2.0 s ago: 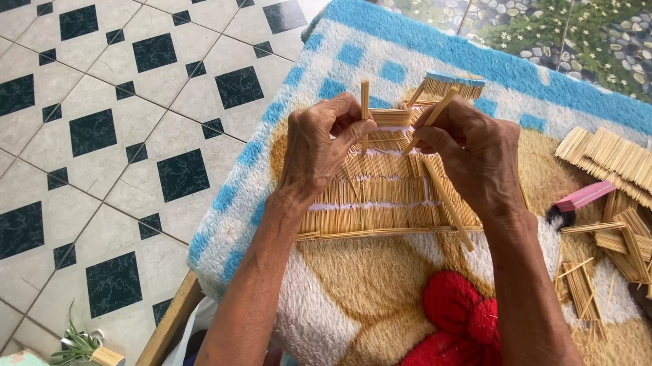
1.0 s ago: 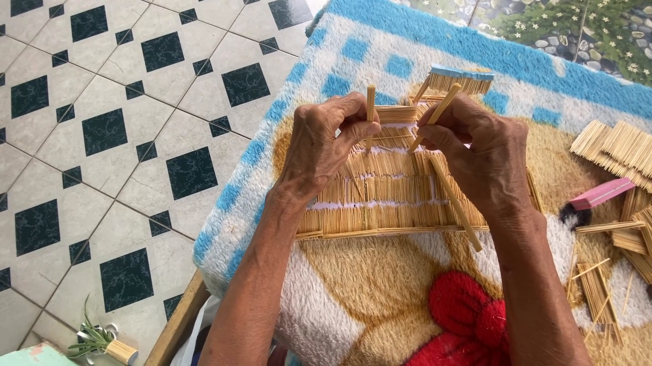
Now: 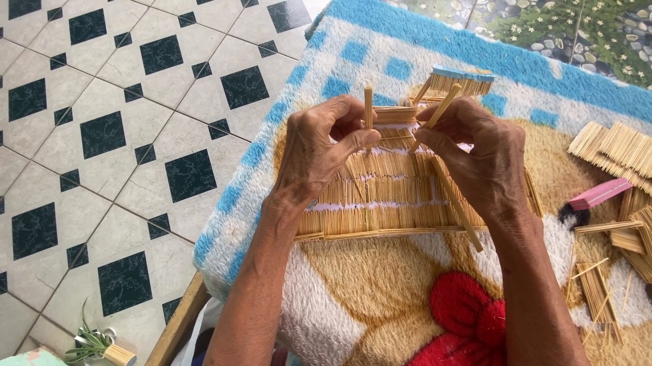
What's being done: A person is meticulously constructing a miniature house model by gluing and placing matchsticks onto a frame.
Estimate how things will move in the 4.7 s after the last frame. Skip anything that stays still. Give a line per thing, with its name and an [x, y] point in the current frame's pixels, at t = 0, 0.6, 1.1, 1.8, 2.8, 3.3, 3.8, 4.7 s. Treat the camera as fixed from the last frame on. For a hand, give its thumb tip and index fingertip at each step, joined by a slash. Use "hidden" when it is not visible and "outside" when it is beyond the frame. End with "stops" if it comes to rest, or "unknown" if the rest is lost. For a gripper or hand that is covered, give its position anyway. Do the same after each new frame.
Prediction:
tapered wooden stick: [456, 204] [456, 204] [456, 204] [456, 204] [456, 204] [456, 204] [456, 204] [508, 193]
right hand: [419, 139]/[426, 121] [415, 136]/[416, 126] [415, 136]/[417, 128] [416, 137]/[421, 128] [418, 139]/[430, 120] [489, 186]/[480, 183] [471, 192]/[475, 187] [499, 204]/[505, 192]

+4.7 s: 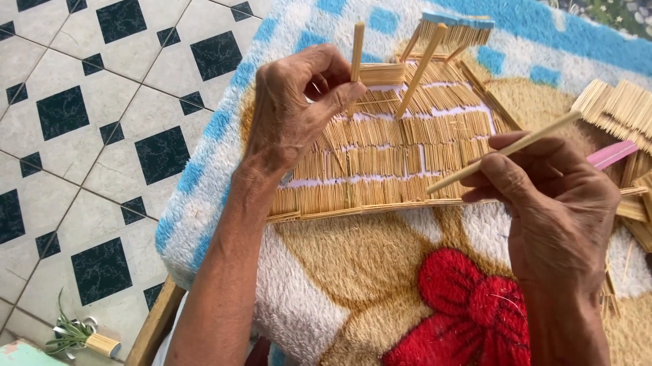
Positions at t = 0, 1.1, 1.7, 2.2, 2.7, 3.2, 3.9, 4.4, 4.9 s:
tapered wooden stick: [504, 153] [512, 134] [473, 150] [460, 157] [469, 150] [471, 148] [406, 138] [388, 138] [389, 143]
left hand: [362, 87]/[354, 84] [375, 91]/[365, 81] [369, 86]/[360, 79] [367, 88]/[357, 83] [366, 86]/[355, 85] [362, 90]/[352, 85] [353, 87]/[341, 81] stops
right hand: [493, 166]/[501, 152] [492, 148]/[495, 137] [448, 162]/[470, 147] [441, 165]/[466, 155] [452, 159]/[469, 153] [452, 164]/[469, 137] [400, 150]/[401, 136] [395, 144]/[391, 130] [396, 148]/[390, 138]

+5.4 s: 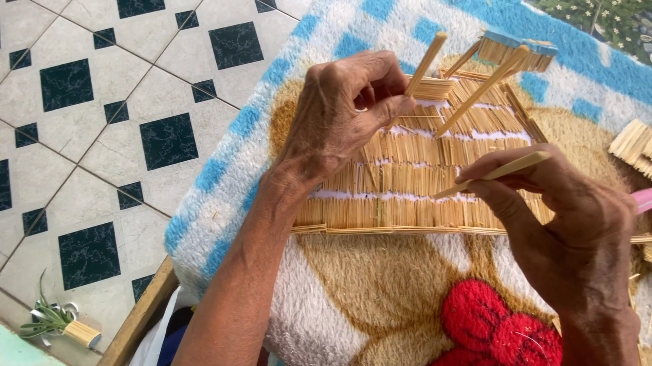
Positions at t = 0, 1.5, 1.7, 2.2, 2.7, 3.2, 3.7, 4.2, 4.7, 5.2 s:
tapered wooden stick: [491, 176] [474, 176] [474, 177] [437, 183] [429, 181] [424, 191] [414, 183] [416, 175] [406, 179] [409, 176]
left hand: [411, 106]/[400, 100] [419, 111]/[412, 103] [418, 109]/[410, 103] [422, 108]/[408, 100] [419, 110]/[405, 102] [420, 109]/[406, 101] [420, 109]/[406, 101] [418, 106]/[406, 100] [419, 111]/[415, 102] [421, 110]/[412, 105]
right hand: [474, 187]/[479, 176] [458, 181]/[460, 174] [453, 189]/[458, 177] [419, 197]/[418, 188] [411, 196]/[413, 186] [408, 197]/[409, 185] [404, 186]/[402, 182] [401, 181]/[406, 176] [400, 191]/[397, 180] [401, 187]/[400, 178]

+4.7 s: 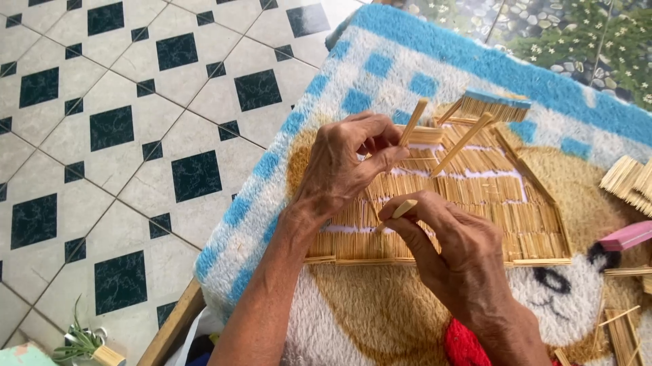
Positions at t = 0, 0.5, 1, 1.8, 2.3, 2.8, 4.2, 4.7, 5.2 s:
tapered wooden stick: [395, 216] [397, 214] [414, 213] [410, 222] [411, 216] [416, 213] [419, 217] [412, 216] [409, 214]
right hand: [390, 226]/[387, 217] [391, 223]/[390, 215] [404, 223]/[406, 217] [402, 227]/[405, 224] [405, 221]/[405, 220] [411, 220]/[415, 218] [401, 229]/[409, 222] [393, 225]/[404, 216] [397, 223]/[404, 216]

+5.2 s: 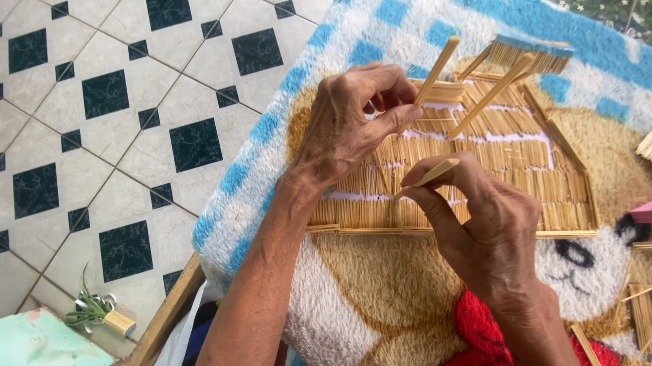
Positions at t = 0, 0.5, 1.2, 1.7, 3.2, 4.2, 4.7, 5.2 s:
wooden stick post: [427, 85] [429, 89] [430, 90] [427, 81] [427, 84] [442, 81] stops
tapered wooden stick: [424, 180] [429, 176] [444, 178] [442, 171] [429, 169] [431, 170] [437, 167] [438, 163]
left hand: [420, 114]/[411, 109] [429, 115]/[422, 107] [414, 119]/[407, 116] [407, 114]/[399, 112] [415, 119]/[407, 113] [405, 93]/[410, 82] [451, 175]/[443, 150] [446, 155]/[438, 144]
right hand: [410, 191]/[419, 183] [418, 191]/[424, 175] [424, 201]/[435, 179] [417, 186]/[433, 168] [407, 178]/[420, 171] [418, 185]/[424, 175] [421, 181]/[440, 189] [495, 194]/[509, 188]

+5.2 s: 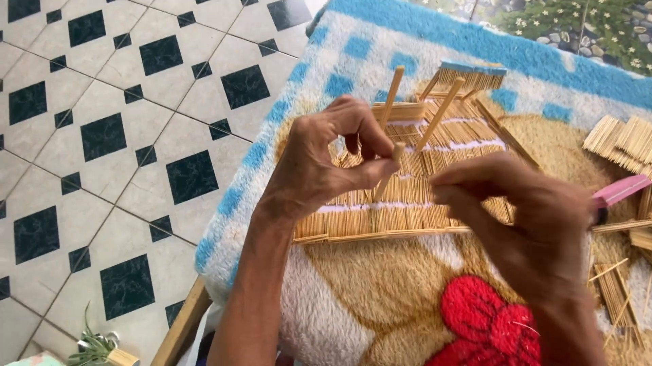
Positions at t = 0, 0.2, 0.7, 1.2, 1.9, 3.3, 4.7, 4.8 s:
flat wooden stick: hidden [592, 362] outside outside [595, 354] [513, 323] [567, 225] [542, 225]
left hand: [394, 167]/[384, 159] [390, 164]/[380, 154] [387, 161]/[376, 146] [386, 168]/[377, 153] [385, 163]/[374, 145] [390, 172]/[380, 154] stops
right hand: [439, 196]/[446, 190] outside outside outside [606, 349]/[576, 333] [500, 338]/[501, 325] [524, 249]/[595, 160] [511, 250]/[575, 160]

